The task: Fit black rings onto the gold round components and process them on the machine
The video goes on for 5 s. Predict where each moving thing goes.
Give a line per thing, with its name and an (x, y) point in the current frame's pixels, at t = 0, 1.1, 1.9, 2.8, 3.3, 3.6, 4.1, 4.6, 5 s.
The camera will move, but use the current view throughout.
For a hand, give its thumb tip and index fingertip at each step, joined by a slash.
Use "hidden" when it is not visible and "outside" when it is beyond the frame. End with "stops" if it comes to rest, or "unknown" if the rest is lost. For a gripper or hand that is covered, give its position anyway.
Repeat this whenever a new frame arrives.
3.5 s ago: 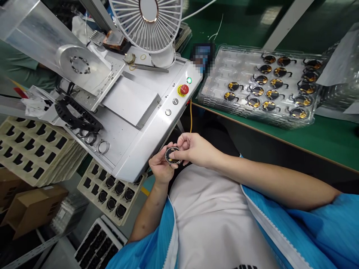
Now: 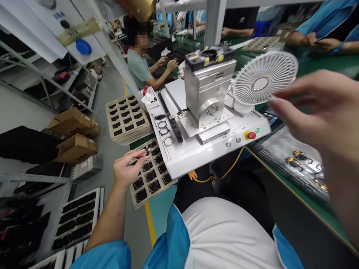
black ring housing: (211, 54) (261, 14) (276, 147) (271, 150) (252, 141) (251, 149) (253, 156) (239, 174) (229, 177)
black ring housing: (144, 153) (210, 53) (207, 50) (207, 52) (209, 52) (209, 52) (209, 52) hidden hidden
left hand: (147, 158)/(144, 152) (223, 35)/(215, 32) (207, 82)/(214, 48) (222, 71)/(213, 57) (224, 74)/(212, 46) (206, 159)/(208, 144) (232, 176)/(230, 166) (241, 179)/(236, 166) (230, 182)/(227, 170)
right hand: (258, 89)/(261, 84) (240, 40)/(246, 18) (267, 145)/(269, 141) (263, 152)/(262, 147) (244, 144)/(249, 127) (245, 151)/(248, 133) (243, 162)/(247, 139) (263, 159)/(265, 151) (291, 152)/(299, 155)

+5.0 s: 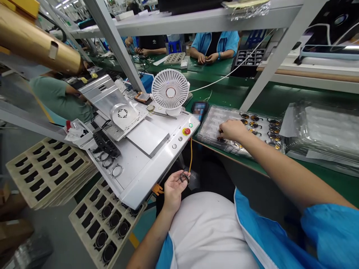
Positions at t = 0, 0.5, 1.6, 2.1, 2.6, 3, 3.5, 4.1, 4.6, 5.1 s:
black ring housing: (184, 178) (192, 184) (175, 184) (190, 187) (196, 189) (192, 186) (180, 180) (180, 182) (177, 181) (173, 178)
gold and black round component: (222, 131) (201, 157) (174, 164) (177, 163) (189, 165) (190, 165) (181, 177) (181, 180) (178, 179) (173, 177)
left hand: (186, 182)/(182, 172) (193, 191)/(190, 170) (173, 189)/(173, 166) (195, 197)/(181, 170) (201, 201)/(193, 174) (195, 195)/(188, 171) (183, 189)/(174, 173) (184, 192)/(173, 175) (182, 192)/(170, 176) (178, 185)/(166, 174)
right hand: (219, 133)/(223, 134) (202, 155)/(199, 154) (168, 131)/(170, 132) (176, 169)/(176, 166) (185, 167)/(189, 165) (187, 166)/(192, 167) (178, 182)/(186, 175) (181, 184)/(184, 176) (173, 186)/(182, 178) (165, 182)/(178, 177)

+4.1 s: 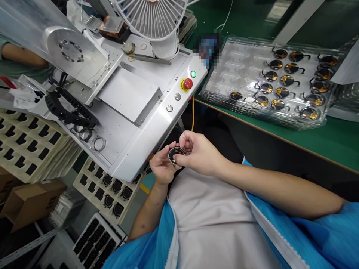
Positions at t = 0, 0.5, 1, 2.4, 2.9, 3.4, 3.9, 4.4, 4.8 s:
black ring housing: (177, 155) (173, 154) (163, 153) (258, 112) hidden hidden hidden hidden hidden
black ring housing: hidden hidden hidden hidden hidden hidden hidden outside (200, 85)
black ring housing: hidden hidden hidden hidden (105, 185) (42, 185) hidden outside hidden
gold and black round component: (177, 155) (173, 154) (163, 153) (258, 112) hidden hidden hidden hidden hidden
left hand: (182, 166)/(167, 147) (179, 165)/(164, 148) (174, 158)/(157, 146) (166, 167)/(146, 154) (110, 189)/(111, 183) (49, 180)/(46, 172) unknown
right hand: (177, 158)/(182, 148) (168, 160)/(179, 150) (154, 158)/(174, 148) (217, 125)/(225, 124) unknown

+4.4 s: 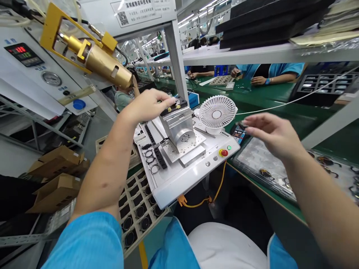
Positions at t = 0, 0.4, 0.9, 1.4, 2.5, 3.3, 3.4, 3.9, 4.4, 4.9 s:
black ring housing: (242, 126) (237, 157) (230, 162) (221, 188) (223, 206) (202, 200) (200, 202) (221, 212) (219, 210) (211, 195)
gold and black round component: (266, 174) (266, 174) (266, 174) (266, 174) (228, 181) (204, 177) (200, 177) (218, 181) (221, 184) (214, 195)
left hand: (176, 101)/(171, 104) (175, 119)/(175, 106) (170, 136)/(166, 108) (213, 199)/(212, 186) (227, 222)/(224, 188) (201, 207)/(200, 180) (203, 212)/(197, 181) (226, 226)/(219, 190) (220, 220)/(224, 195) (212, 207)/(206, 186)
right hand: (242, 131)/(244, 121) (235, 160)/(237, 154) (224, 165)/(225, 148) (220, 195)/(220, 174) (227, 183)/(222, 176) (202, 146)/(207, 145) (204, 149)/(211, 147) (217, 181)/(216, 181) (218, 186)/(221, 187) (211, 198)/(219, 197)

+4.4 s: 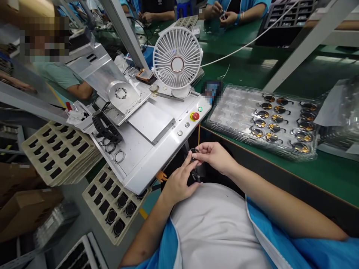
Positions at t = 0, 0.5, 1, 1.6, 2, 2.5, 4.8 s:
black ring housing: (196, 176) (184, 168) (183, 172) (183, 172) (181, 169) (171, 160) hidden
gold and black round component: (194, 152) (187, 168) (185, 172) (184, 172) (181, 169) (170, 162) hidden
left hand: (199, 183)/(198, 162) (187, 178)/(180, 159) (187, 185)/(177, 164) (187, 182)/(174, 165) (186, 176)/(174, 163) (180, 168)/(165, 150) (139, 200)/(125, 192)
right hand: (190, 157)/(194, 155) (183, 172)/(192, 167) (184, 174)/(189, 164) (177, 176)/(187, 169) (173, 171)/(187, 168) (169, 117)/(178, 120) unknown

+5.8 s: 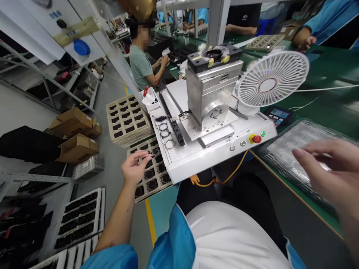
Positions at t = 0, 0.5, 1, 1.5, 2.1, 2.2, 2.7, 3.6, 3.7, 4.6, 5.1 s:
black ring housing: (215, 53) (204, 57) (291, 50) (254, 148) (237, 177) (234, 185) (225, 186) (242, 200) (239, 202) (218, 190) (240, 200)
black ring housing: (147, 155) (167, 79) (216, 46) (219, 47) (240, 38) (240, 38) hidden hidden hidden hidden hidden
gold and black round component: outside outside outside outside outside outside outside (250, 176) (247, 178) (222, 165) (248, 167)
left hand: (150, 157)/(146, 154) (165, 92)/(150, 69) (230, 32)/(216, 49) (217, 84)/(214, 54) (229, 182)/(228, 168) (238, 192)/(235, 176) (232, 194)/(228, 178) (251, 218)/(250, 180) (247, 218)/(246, 181) (227, 203)/(219, 168) (246, 212)/(247, 179)
right hand: (286, 141)/(292, 143) (200, 56)/(203, 52) (295, 55)/(303, 39) (252, 151)/(254, 132) (241, 185)/(243, 157) (234, 201)/(238, 172) outside (257, 179)/(248, 167) (255, 182)/(244, 172) (230, 131)/(242, 131) (252, 169)/(244, 168)

